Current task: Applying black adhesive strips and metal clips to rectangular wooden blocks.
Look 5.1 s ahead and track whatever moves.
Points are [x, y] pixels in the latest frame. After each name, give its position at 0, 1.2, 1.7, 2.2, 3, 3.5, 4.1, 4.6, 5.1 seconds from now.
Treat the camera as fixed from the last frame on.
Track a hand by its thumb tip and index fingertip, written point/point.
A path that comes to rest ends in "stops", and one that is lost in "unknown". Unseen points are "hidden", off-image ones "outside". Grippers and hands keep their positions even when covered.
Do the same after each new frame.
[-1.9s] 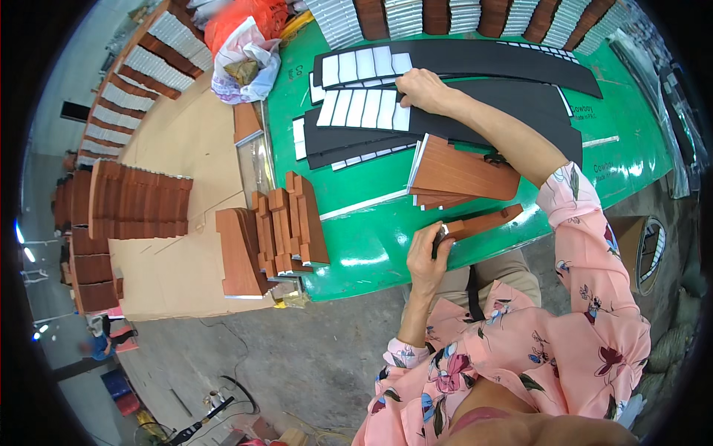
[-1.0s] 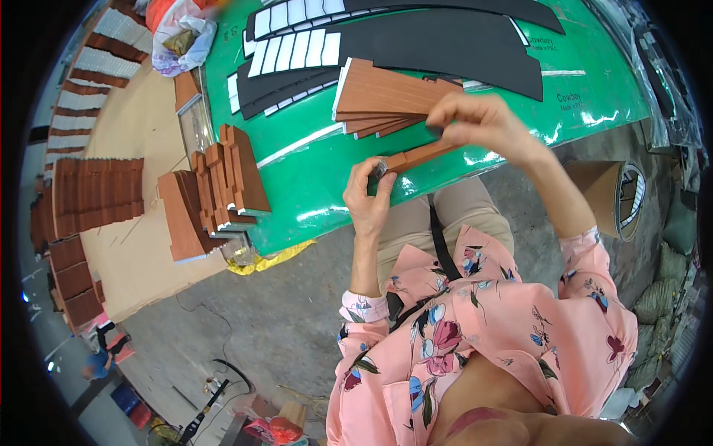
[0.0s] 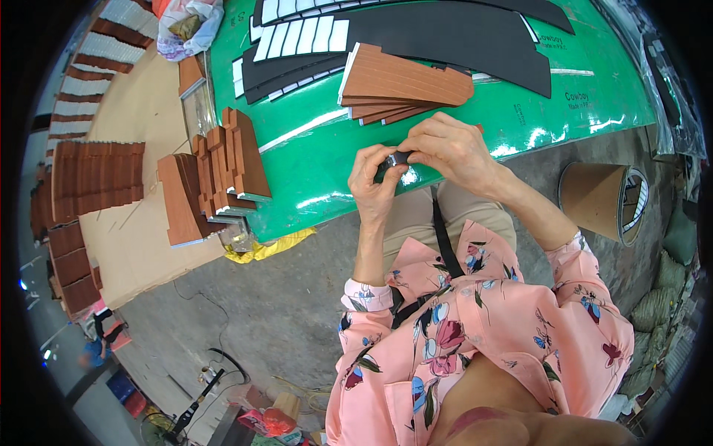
right hand: [413, 161]/[410, 147] [415, 160]/[411, 142] [413, 159]/[410, 141] [410, 162]/[407, 148] [412, 161]/[406, 145] [411, 161]/[406, 146] [410, 161]/[403, 146] [421, 157]/[417, 143] [431, 164]/[428, 156]

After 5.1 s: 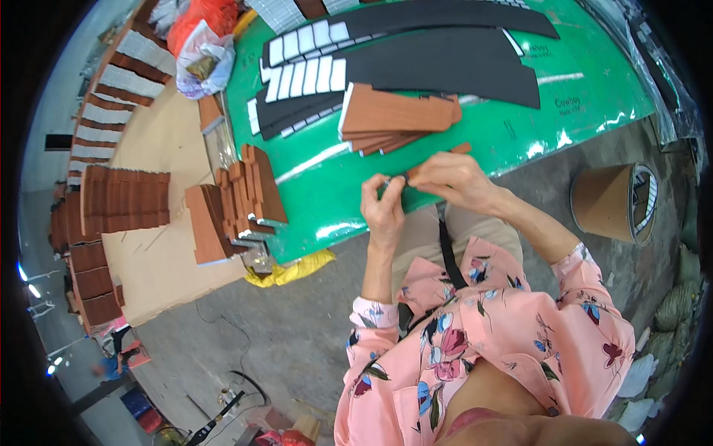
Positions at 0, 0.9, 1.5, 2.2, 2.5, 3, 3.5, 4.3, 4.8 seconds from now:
tapered brown wooden block: [427, 167] [437, 183] [438, 184] [412, 174] [401, 177] [398, 180] [397, 177] [397, 173] [393, 172]
black adhesive strip: [398, 181] [399, 205] [402, 206] [367, 182] [365, 183] [366, 185] [365, 183] stops
black adhesive strip: hidden [338, 24] [353, 8] [458, 165] [443, 165] stops
left hand: [398, 187]/[400, 177] [414, 204]/[415, 193] [417, 203]/[417, 194] [409, 190]/[412, 177] [422, 185]/[424, 171] [420, 186]/[428, 171] unknown
right hand: [424, 186]/[420, 180] [345, 28]/[344, 22] [356, 6]/[355, 11] [468, 169]/[462, 156] [453, 170]/[452, 158] [453, 172]/[449, 159] unknown

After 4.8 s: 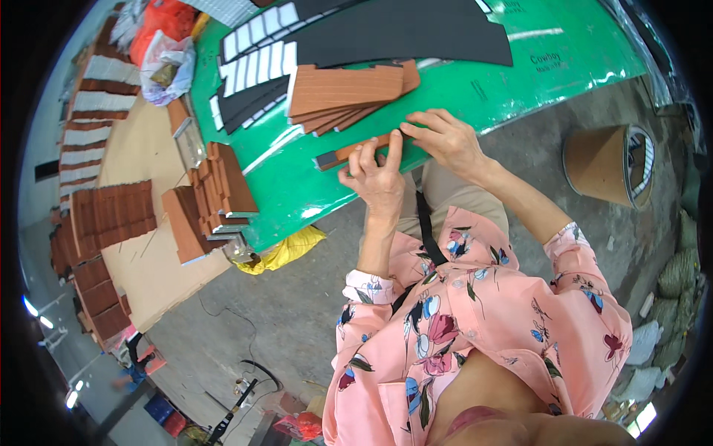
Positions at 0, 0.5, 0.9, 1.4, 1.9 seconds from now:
tapered brown wooden block: [360, 148] [359, 95] [358, 80] [344, 75] [344, 75]
tapered brown wooden block: hidden [214, 183] [218, 184] [301, 202] [385, 137]
left hand: [384, 156]/[394, 136] [279, 216]/[257, 207] [246, 211]/[225, 210] [282, 236]/[268, 231] [362, 166]/[352, 151]
right hand: [417, 143]/[409, 127] [420, 90]/[412, 76] [412, 67]/[411, 50] [433, 63]/[421, 50] [315, 36]/[310, 35]

